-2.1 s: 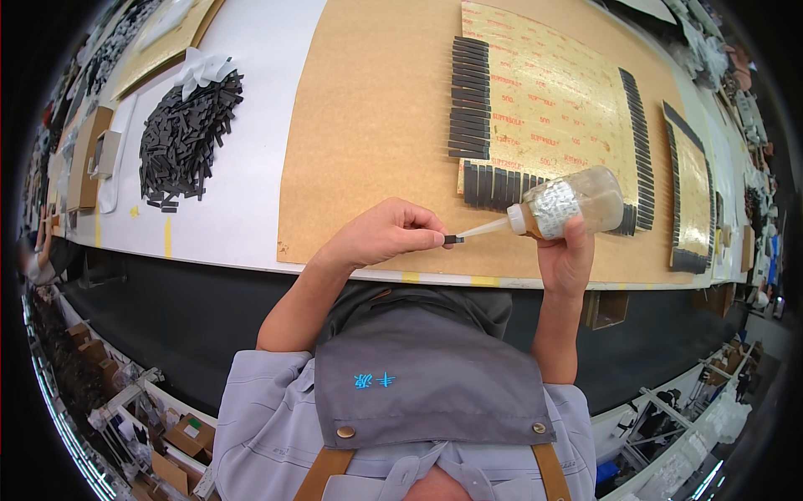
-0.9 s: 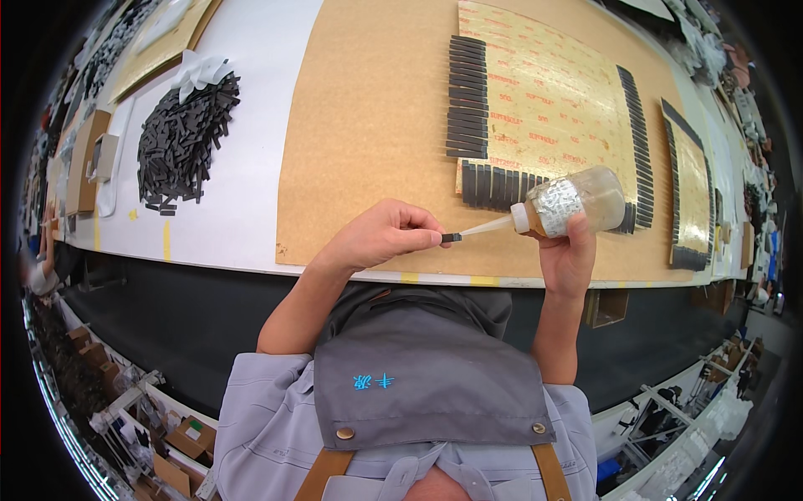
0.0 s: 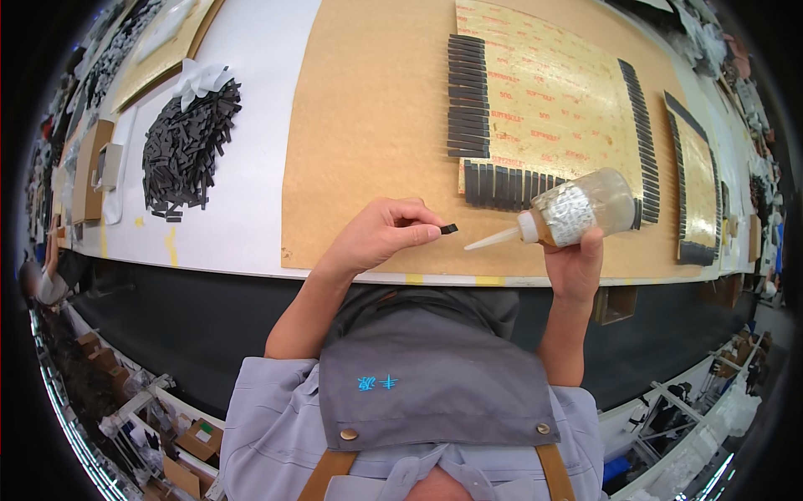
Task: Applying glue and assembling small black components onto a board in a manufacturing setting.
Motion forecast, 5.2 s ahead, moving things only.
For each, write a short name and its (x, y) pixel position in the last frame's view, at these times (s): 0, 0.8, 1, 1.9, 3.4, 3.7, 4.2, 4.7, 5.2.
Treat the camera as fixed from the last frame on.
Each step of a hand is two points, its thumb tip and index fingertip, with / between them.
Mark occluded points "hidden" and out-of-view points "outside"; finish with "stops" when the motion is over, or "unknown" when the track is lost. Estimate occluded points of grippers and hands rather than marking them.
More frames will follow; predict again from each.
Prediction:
clear glue bottle with nozzle: (577, 209) (563, 201) (559, 201) (564, 207) (614, 222) (620, 234) (616, 223) (612, 211) (606, 211)
small black strip: (447, 229) (439, 242) (438, 243) (437, 243) (460, 75) (463, 36) (461, 39) (465, 32) (465, 32)
left hand: (437, 229)/(442, 233) (422, 245)/(427, 248) (422, 248)/(427, 248) (419, 245)/(424, 251) (445, 79)/(438, 83) (463, 33)/(455, 34) (463, 36)/(456, 36) (264, 80)/(264, 80) (272, 121)/(270, 121)
right hand: (596, 230)/(573, 186) (582, 221)/(559, 182) (579, 218)/(556, 182) (581, 226)/(558, 185) (631, 246)/(613, 204) (638, 257)/(622, 216) unknown

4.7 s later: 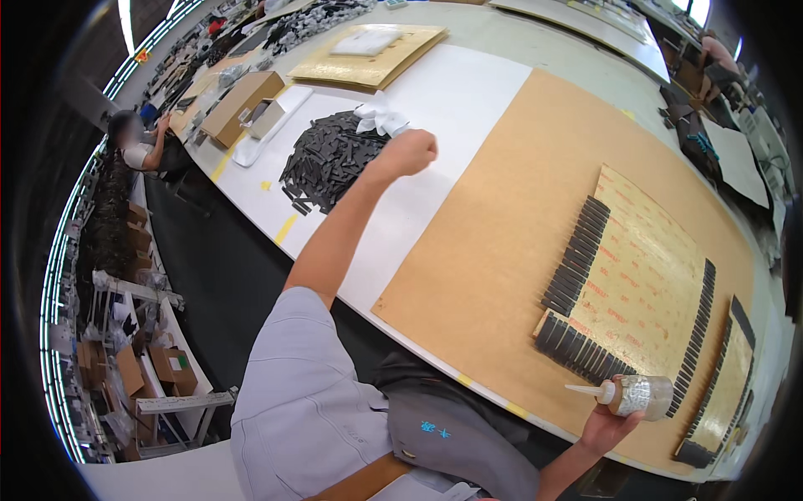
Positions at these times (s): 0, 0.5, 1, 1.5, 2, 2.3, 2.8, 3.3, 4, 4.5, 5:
clear glue bottle with nozzle: (636, 396) (631, 394) (627, 384) (616, 372) (611, 374) (605, 371) (606, 372) (601, 372) (597, 372) stops
small black strip: hidden hidden (459, 249) (481, 312) (492, 346) (492, 356) (499, 348) (494, 356) (498, 368) stops
small black strip: hidden (436, 194) (473, 258) stops
left hand: (436, 157)/(436, 156) (427, 195)/(424, 193) (451, 244)/(450, 240) (484, 309)/(487, 309) (491, 349)/(496, 347) (491, 356)/(495, 356) (496, 347)/(497, 354) (492, 360)/(493, 360) (490, 364)/(488, 370) stops
right hand: (642, 419)/(643, 379) (636, 416)/(637, 372) (635, 408)/(634, 367) (625, 395)/(625, 356) (621, 397)/(620, 355) (613, 392)/(613, 353) (618, 392)/(613, 353) (608, 389)/(608, 354) (602, 389)/(604, 355) (595, 389)/(603, 355) (593, 390)/(601, 357)

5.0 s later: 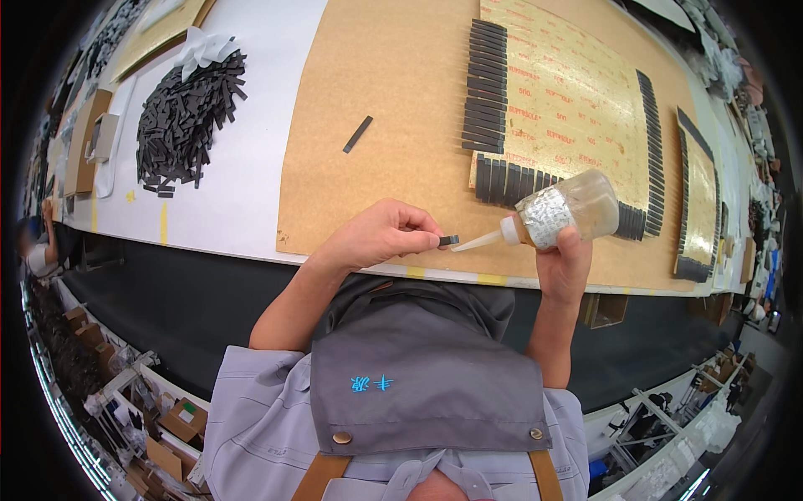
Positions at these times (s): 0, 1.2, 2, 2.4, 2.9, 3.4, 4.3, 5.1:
clear glue bottle with nozzle: (561, 210) (579, 210) (566, 208) (560, 207) (566, 212) (563, 213) (610, 234) (605, 236)
small black strip: (448, 240) (426, 230) (434, 245) (436, 245) (435, 251) (440, 222) (485, 24) (491, 20)
small black strip: (358, 134) (358, 134) (358, 134) (358, 134) (358, 134) (358, 134) (358, 134) (373, 141)
left hand: (435, 241)/(436, 247) (420, 232)/(429, 233) (419, 251)/(421, 251) (421, 249)/(422, 252) (415, 259)/(419, 257) (425, 223)/(426, 229) (486, 24)/(479, 24) (362, 148)/(362, 147)
right hand: (573, 231)/(563, 188) (602, 228)/(578, 186) unknown

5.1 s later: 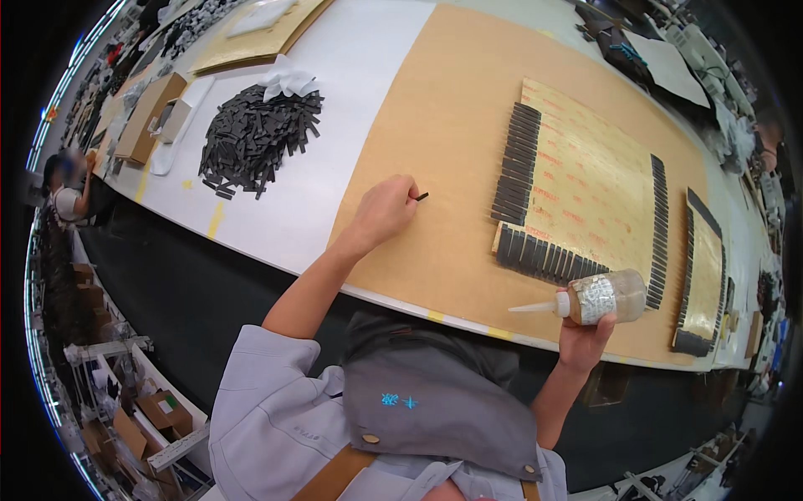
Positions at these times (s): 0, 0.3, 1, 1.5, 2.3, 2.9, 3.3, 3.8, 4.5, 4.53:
clear glue bottle with nozzle: (602, 298) (602, 291) (581, 276) (578, 278) (582, 279) (589, 281) (578, 276) stops
small black strip: (420, 197) (428, 215) (478, 293) (477, 297) (478, 295) (472, 280) (469, 286) (468, 290) stops
left hand: (410, 201)/(409, 200) (413, 213)/(411, 209) (466, 294)/(468, 296) (466, 296)/(468, 301) (465, 295)/(466, 299) (463, 283)/(467, 284) (458, 284)/(459, 291) (456, 291)/(455, 292) stops
right hand: (616, 322)/(604, 279) (618, 313)/(606, 273) (596, 290)/(582, 258) (589, 292)/(577, 261) (592, 294)/(582, 262) (606, 301)/(583, 262) (593, 294)/(574, 257) (589, 298)/(572, 260) stops

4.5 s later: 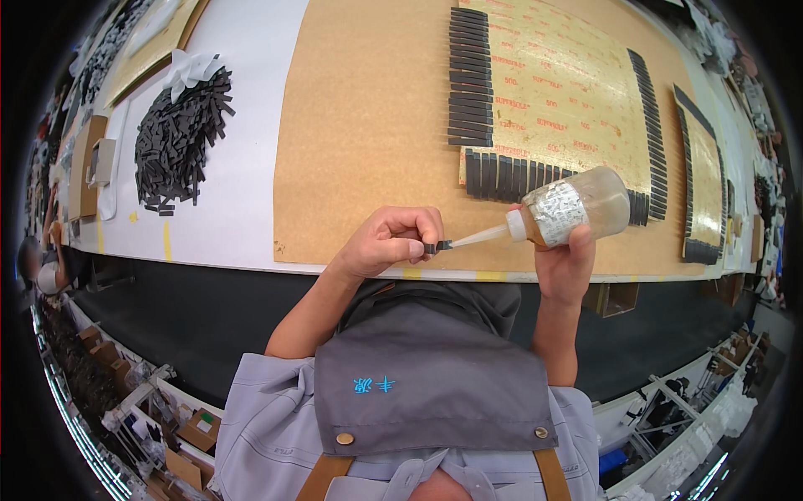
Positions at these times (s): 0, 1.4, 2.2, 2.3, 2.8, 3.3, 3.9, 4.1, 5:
clear glue bottle with nozzle: (571, 208) (617, 207) (596, 204) (597, 211) (598, 213) (587, 204) (573, 205) stops
small black strip: (437, 247) (467, 12) (469, 6) stops
small black strip: hidden hidden (233, 118) (244, 118) (367, 156) (448, 230) (454, 245) stops
small black strip: hidden hidden (245, 101) (280, 89) stops
small black strip: hidden hidden (242, 93) (274, 82) stops
left hand: (419, 252)/(424, 251) (465, 11)/(459, 12) (232, 130)/(230, 135) (244, 131)/(242, 132) (355, 161)/(351, 159) (433, 236)/(436, 237) (439, 249)/(445, 251) stops
right hand: (588, 233)/(560, 185) (633, 235)/(601, 186) (616, 231)/(590, 178) (618, 238)/(592, 182) (622, 244)/(593, 184) (607, 226)/(586, 178) (588, 225)/(571, 181) (588, 224)/(571, 181) (594, 227)/(575, 184)

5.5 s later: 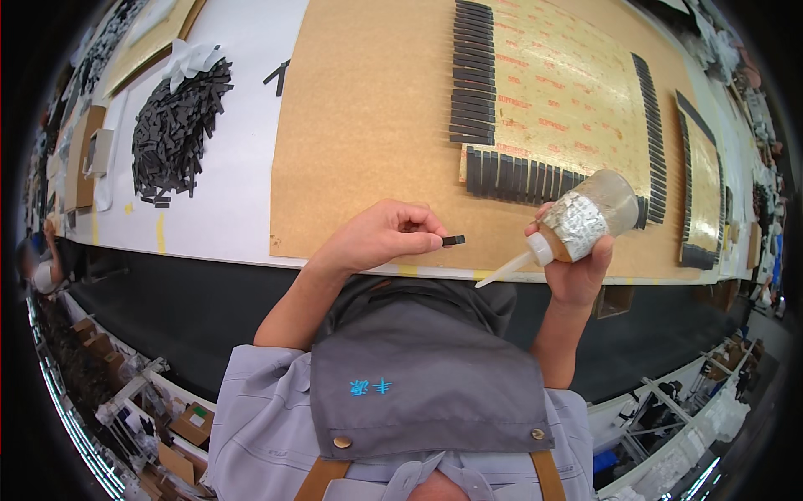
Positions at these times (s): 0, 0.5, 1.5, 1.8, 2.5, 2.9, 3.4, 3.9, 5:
clear glue bottle with nozzle: (586, 217) (574, 207) (563, 213) (579, 216) (610, 224) (620, 215) (628, 232) (605, 209) (597, 203)
small black strip: (452, 240) (435, 236) (433, 243) (432, 250) (454, 21) (473, 1) (480, 1) stops
small black strip: (281, 81) (281, 81) (281, 81) (281, 81) (281, 81) (281, 81) (262, 84) (244, 87) (233, 108)
small black strip: (275, 74) (275, 74) (275, 74) (275, 74) (275, 74) (275, 74) (252, 86) (232, 98) (439, 224)
left hand: (438, 242)/(441, 245) (417, 241)/(422, 241) (414, 250)/(420, 247) (412, 254)/(419, 253) (438, 32)/(435, 33) (473, 3)/(466, 2) outside (244, 100)/(239, 97) (434, 228)/(435, 230)
right hand: (610, 243)/(576, 192) (596, 233)/(568, 183) (581, 241)/(552, 191) unknown

